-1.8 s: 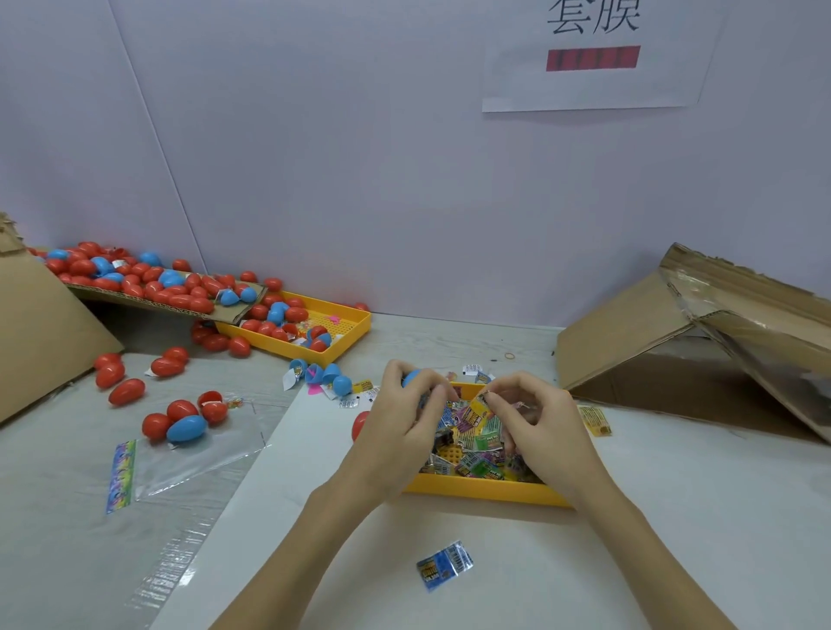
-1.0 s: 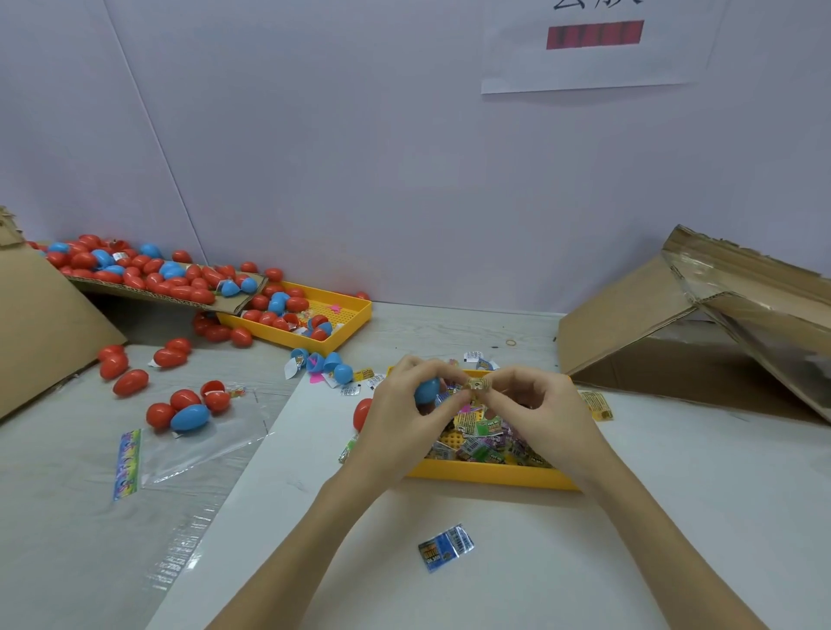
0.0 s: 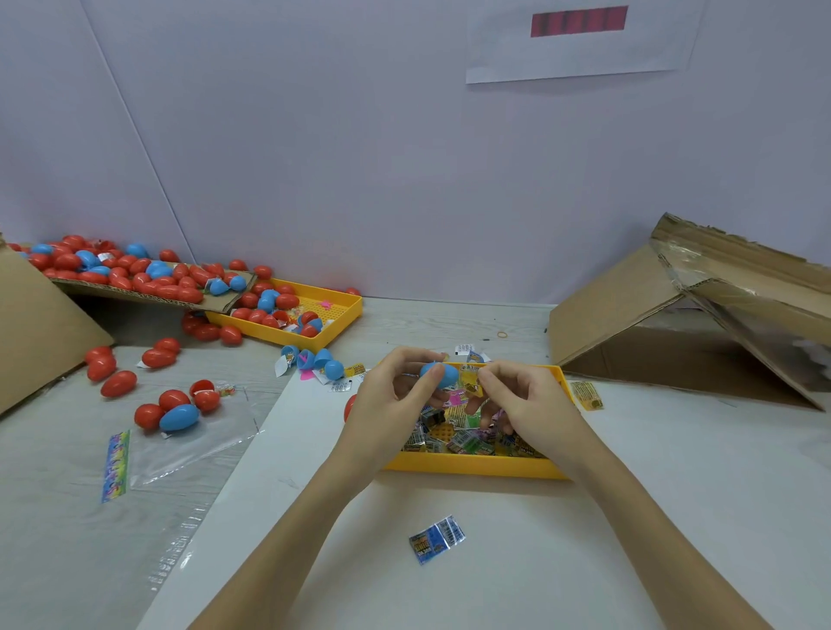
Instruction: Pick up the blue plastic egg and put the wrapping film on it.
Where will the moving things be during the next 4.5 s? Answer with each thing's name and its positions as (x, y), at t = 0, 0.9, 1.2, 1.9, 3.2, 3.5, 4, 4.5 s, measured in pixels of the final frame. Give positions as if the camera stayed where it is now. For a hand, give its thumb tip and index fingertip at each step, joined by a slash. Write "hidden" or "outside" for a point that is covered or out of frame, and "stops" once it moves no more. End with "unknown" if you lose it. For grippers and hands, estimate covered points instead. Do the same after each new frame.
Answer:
yellow printed wrapping film: (470, 378) (468, 379) (464, 375) (461, 375) (465, 366) (462, 367) (459, 363) (466, 362)
left hand: (438, 366)/(439, 357) (440, 368)/(439, 358) (435, 364)/(436, 354) (435, 365)/(438, 356) (445, 365)/(450, 333) (441, 360)/(443, 344) stops
right hand: (479, 369)/(469, 389) (478, 371)/(467, 390) (475, 367)/(461, 383) (472, 369)/(459, 382) (466, 365)/(457, 365) (451, 369)/(446, 367) (467, 362)/(458, 356) (473, 356)/(457, 363)

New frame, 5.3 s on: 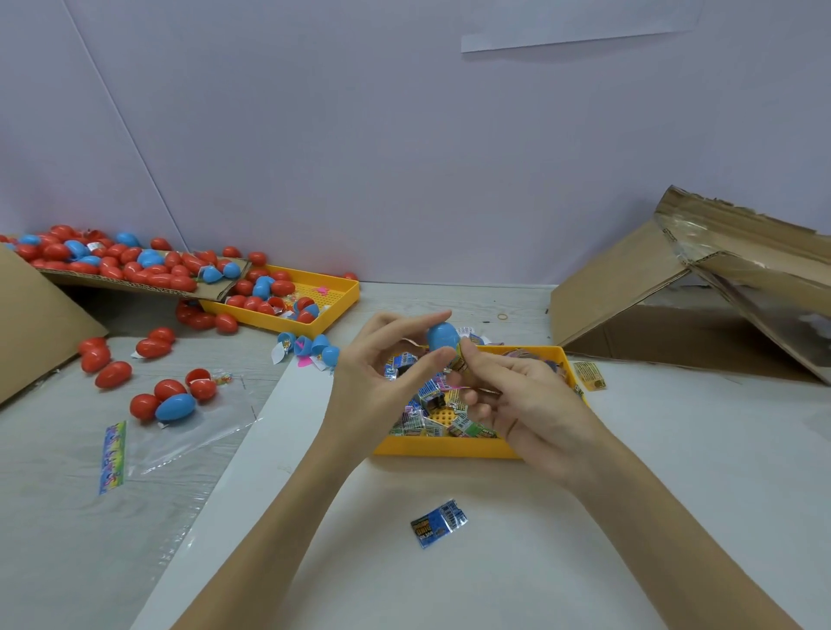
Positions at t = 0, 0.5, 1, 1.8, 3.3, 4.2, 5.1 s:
blue plastic egg: (443, 339) (445, 342) (445, 341) (450, 351) (471, 346) (463, 349) (457, 352)
left hand: (446, 348)/(442, 309) (446, 348)/(446, 316) (447, 352)/(446, 314) (447, 351)/(453, 324) (442, 335)/(451, 318) (439, 344)/(444, 325) (444, 341)/(443, 336)
right hand: (459, 343)/(438, 363) (455, 337)/(442, 365) (458, 338)/(435, 356) (458, 343)/(416, 361) (453, 349)/(459, 323) (453, 359)/(460, 321) (449, 366)/(456, 334)

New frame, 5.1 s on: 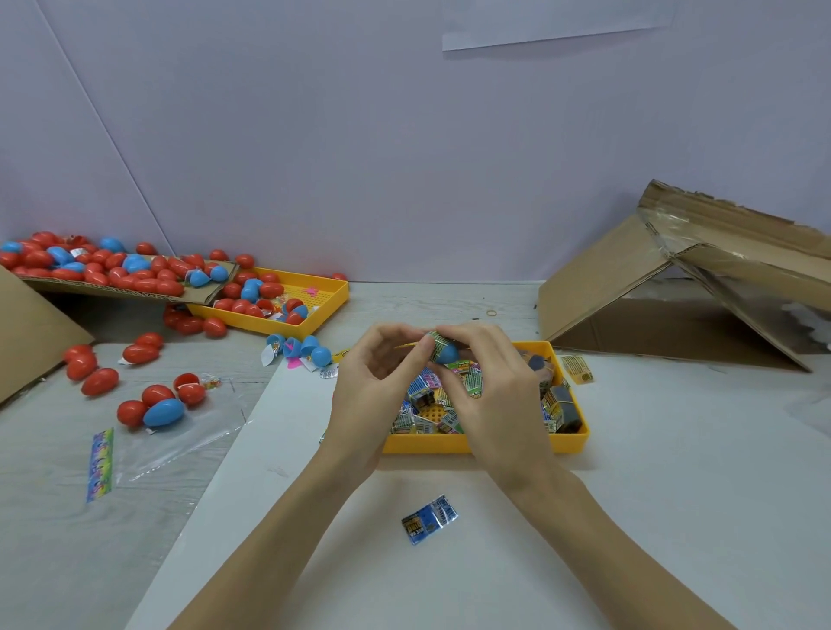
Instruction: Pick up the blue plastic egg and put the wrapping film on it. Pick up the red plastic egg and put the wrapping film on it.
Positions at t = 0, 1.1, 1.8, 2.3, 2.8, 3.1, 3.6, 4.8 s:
blue plastic egg: (443, 349) (436, 349) outside hidden hidden hidden hidden hidden
yellow printed wrapping film: (438, 347) (431, 345) (824, 238) hidden hidden hidden hidden hidden
red plastic egg: (214, 327) (214, 327) (214, 327) (214, 327) (256, 323) (282, 320) (400, 354) (414, 363)
left hand: (429, 339)/(429, 334) (419, 338)/(424, 326) (369, 321)/(390, 338) (293, 319)/(292, 312) (224, 329)/(218, 323) (291, 325)/(280, 306) (418, 358)/(415, 332) (412, 339)/(432, 349)
right hand: (436, 363)/(442, 331) (432, 363)/(432, 330) (524, 293)/(494, 309) (466, 350)/(452, 368) (463, 348)/(450, 368) (440, 379)/(442, 369) (445, 369)/(447, 380) (456, 349)/(442, 334)

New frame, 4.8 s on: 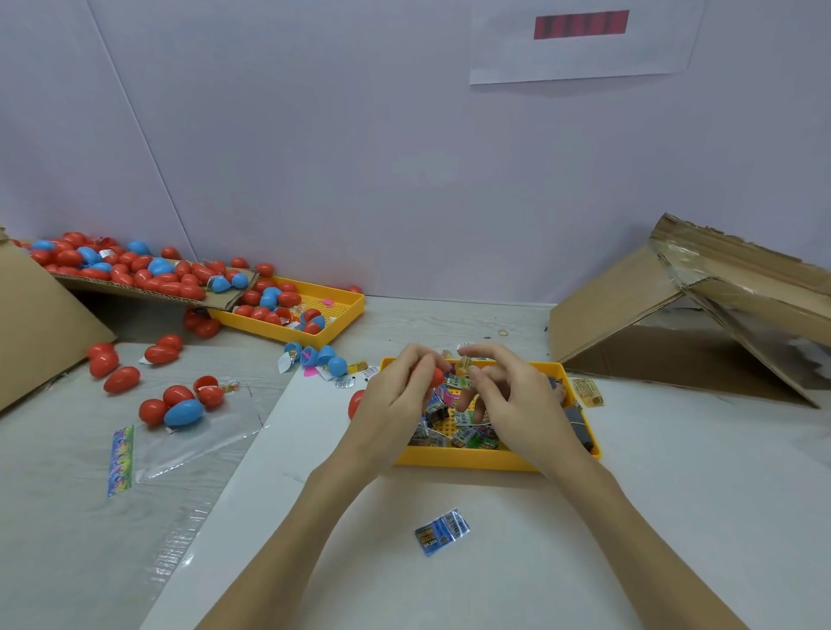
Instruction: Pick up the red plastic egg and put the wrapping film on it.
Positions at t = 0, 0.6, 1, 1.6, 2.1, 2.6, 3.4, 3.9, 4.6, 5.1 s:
red plastic egg: (435, 377) (415, 383) (408, 373) (416, 372) (432, 361) (444, 367) (447, 368) (440, 366) (446, 365) (448, 364)
left hand: (433, 354)/(451, 364) (445, 378)/(447, 371) (436, 363)/(438, 351) (444, 367)/(447, 353) (442, 364)/(443, 329) (450, 375)/(444, 349) (449, 371)/(447, 347) (449, 373)/(445, 346) stops
right hand: (473, 366)/(460, 351) (460, 380)/(449, 347) (460, 370)/(463, 366) (460, 376)/(468, 361) (478, 358)/(475, 361) (473, 364)/(468, 362) (478, 358)/(461, 371) (474, 359)/(455, 368) (469, 370)/(466, 353) (467, 368)/(463, 361)

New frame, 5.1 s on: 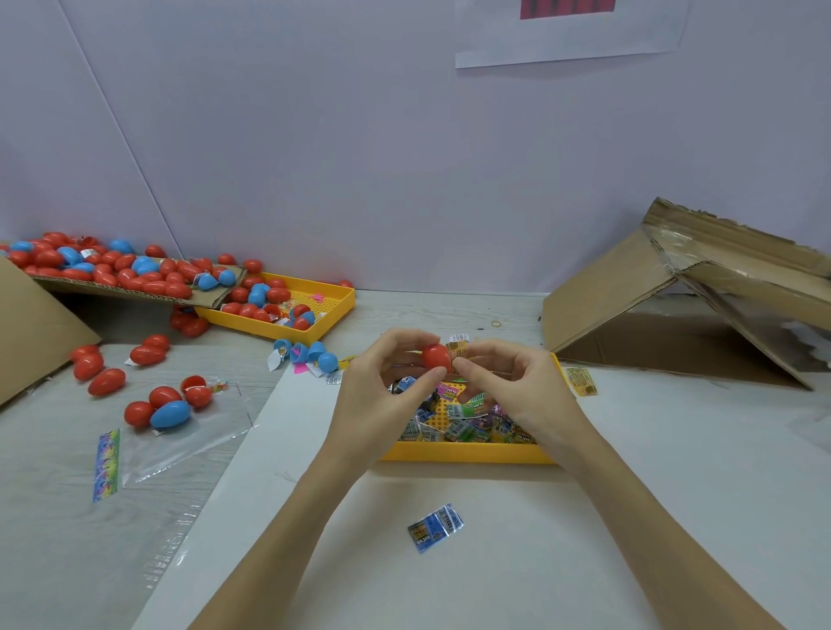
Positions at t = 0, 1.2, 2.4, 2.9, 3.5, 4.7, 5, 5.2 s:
red plastic egg: (436, 357) (456, 361) (457, 360) (492, 312) hidden hidden hidden hidden
yellow printed wrapping film: (456, 353) (466, 377) (454, 363) (503, 313) hidden hidden hidden hidden
red plastic egg: (147, 356) (147, 356) (147, 356) (147, 356) (147, 356) (327, 339) (421, 366) (412, 378)
left hand: (445, 369)/(436, 337) (461, 373)/(459, 330) (455, 378)/(441, 336) (444, 367)/(431, 331) (381, 345)/(387, 347) (341, 323)/(352, 324) (443, 369)/(442, 342) (427, 385)/(436, 338)
right hand: (458, 360)/(454, 353) (469, 349)/(438, 367) (475, 353)/(451, 337) (508, 301)/(476, 311) (490, 348)/(474, 365) (472, 366)/(465, 372) (457, 390)/(454, 381) (461, 411)/(461, 396)

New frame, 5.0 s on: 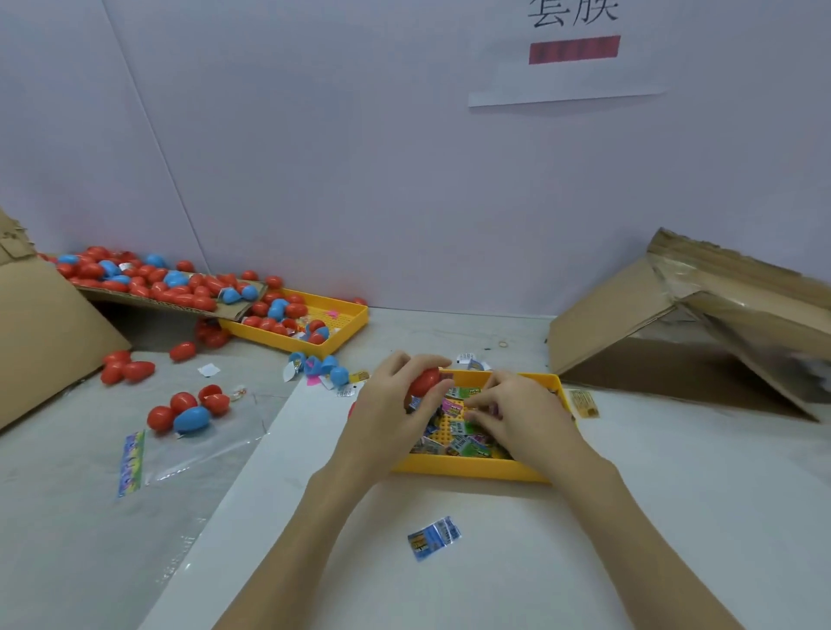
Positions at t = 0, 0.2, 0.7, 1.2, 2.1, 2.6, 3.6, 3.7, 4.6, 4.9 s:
red plastic egg: (425, 382) (416, 392) (416, 383) (404, 395) (414, 399) (422, 389) (440, 397) (437, 395) stops
green printed wrapping film: hidden hidden (465, 406) (447, 397) (452, 401) (463, 381) stops
left hand: (446, 386)/(447, 360) (431, 401)/(441, 356) (417, 378)/(430, 367) (439, 386)/(438, 381) (443, 396)/(440, 391) (431, 392)/(429, 372) (454, 397)/(443, 379) (452, 395)/(440, 378) (446, 391)/(440, 371) (446, 387)/(438, 370)
right hand: (461, 407)/(458, 399) (463, 427)/(464, 413) (469, 402)/(469, 414) (455, 399)/(459, 402) (455, 402)/(456, 397) (472, 379)/(466, 381) (470, 374)/(462, 396) (472, 376)/(464, 403) (473, 370)/(467, 381) (471, 367)/(463, 382)

